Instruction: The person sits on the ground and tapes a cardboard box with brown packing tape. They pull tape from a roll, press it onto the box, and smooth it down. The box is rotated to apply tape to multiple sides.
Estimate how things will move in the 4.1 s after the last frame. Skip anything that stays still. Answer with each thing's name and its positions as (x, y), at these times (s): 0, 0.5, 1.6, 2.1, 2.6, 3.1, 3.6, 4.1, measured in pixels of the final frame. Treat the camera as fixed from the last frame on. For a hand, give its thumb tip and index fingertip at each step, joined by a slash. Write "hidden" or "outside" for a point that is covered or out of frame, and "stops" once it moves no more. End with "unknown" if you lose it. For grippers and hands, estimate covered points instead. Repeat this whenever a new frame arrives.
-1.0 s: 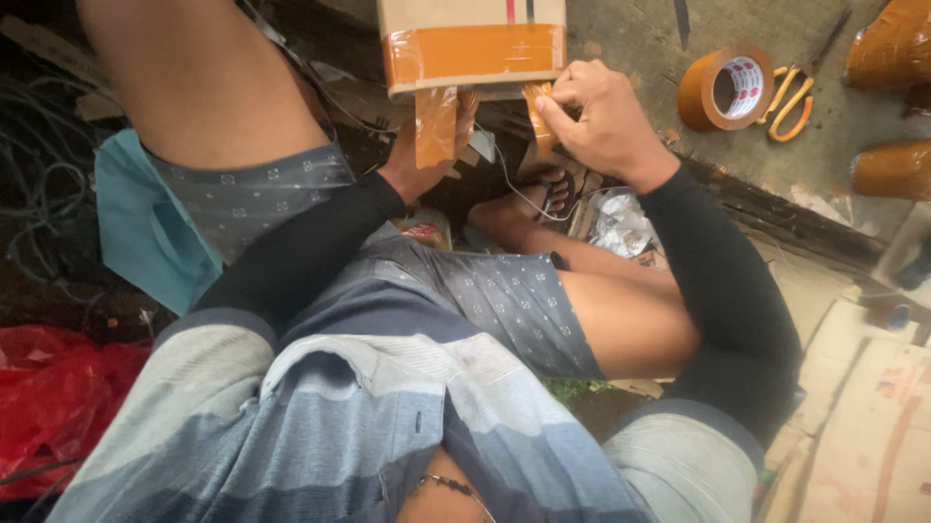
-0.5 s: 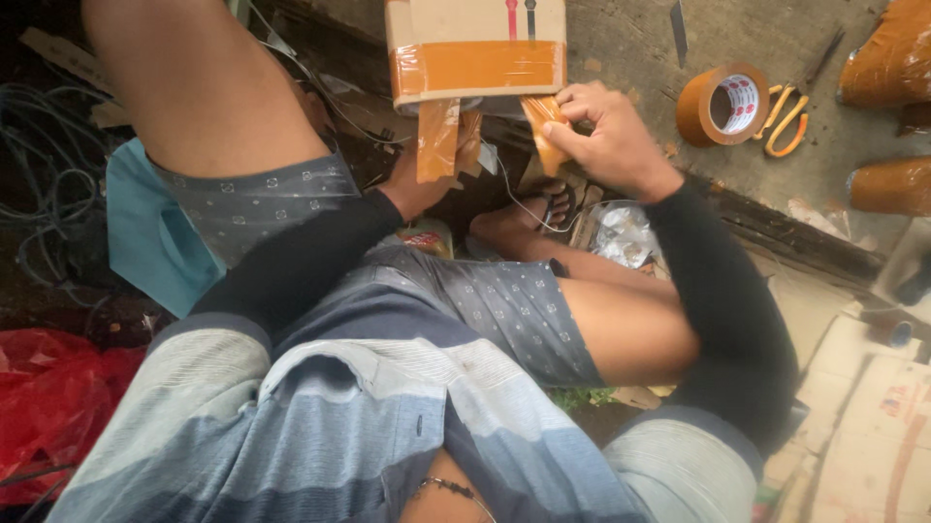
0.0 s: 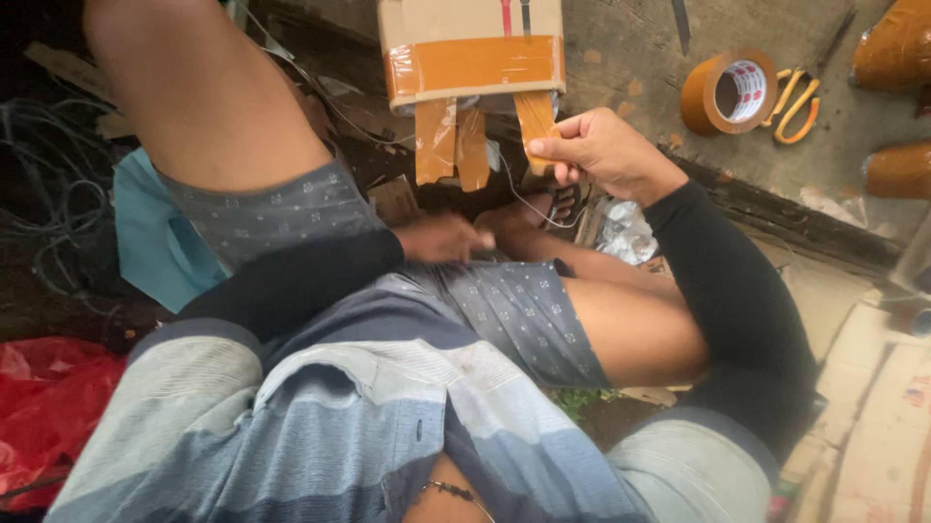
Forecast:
strip of brown packing tape: (537, 128) (533, 135) (546, 141) (544, 65) (544, 65) (544, 64) (541, 45) (541, 45)
left hand: (491, 233)/(476, 244) (544, 186)/(538, 224) (521, 151)/(514, 142) (520, 82)/(515, 22) (518, 81)/outside (511, 83)/(536, 31) (524, 81)/outside (411, 162)/(420, 169)
right hand: (538, 145)/(536, 156) (539, 160)/(531, 169) (542, 110)/(529, 129) (560, 91)/(571, 101) unknown

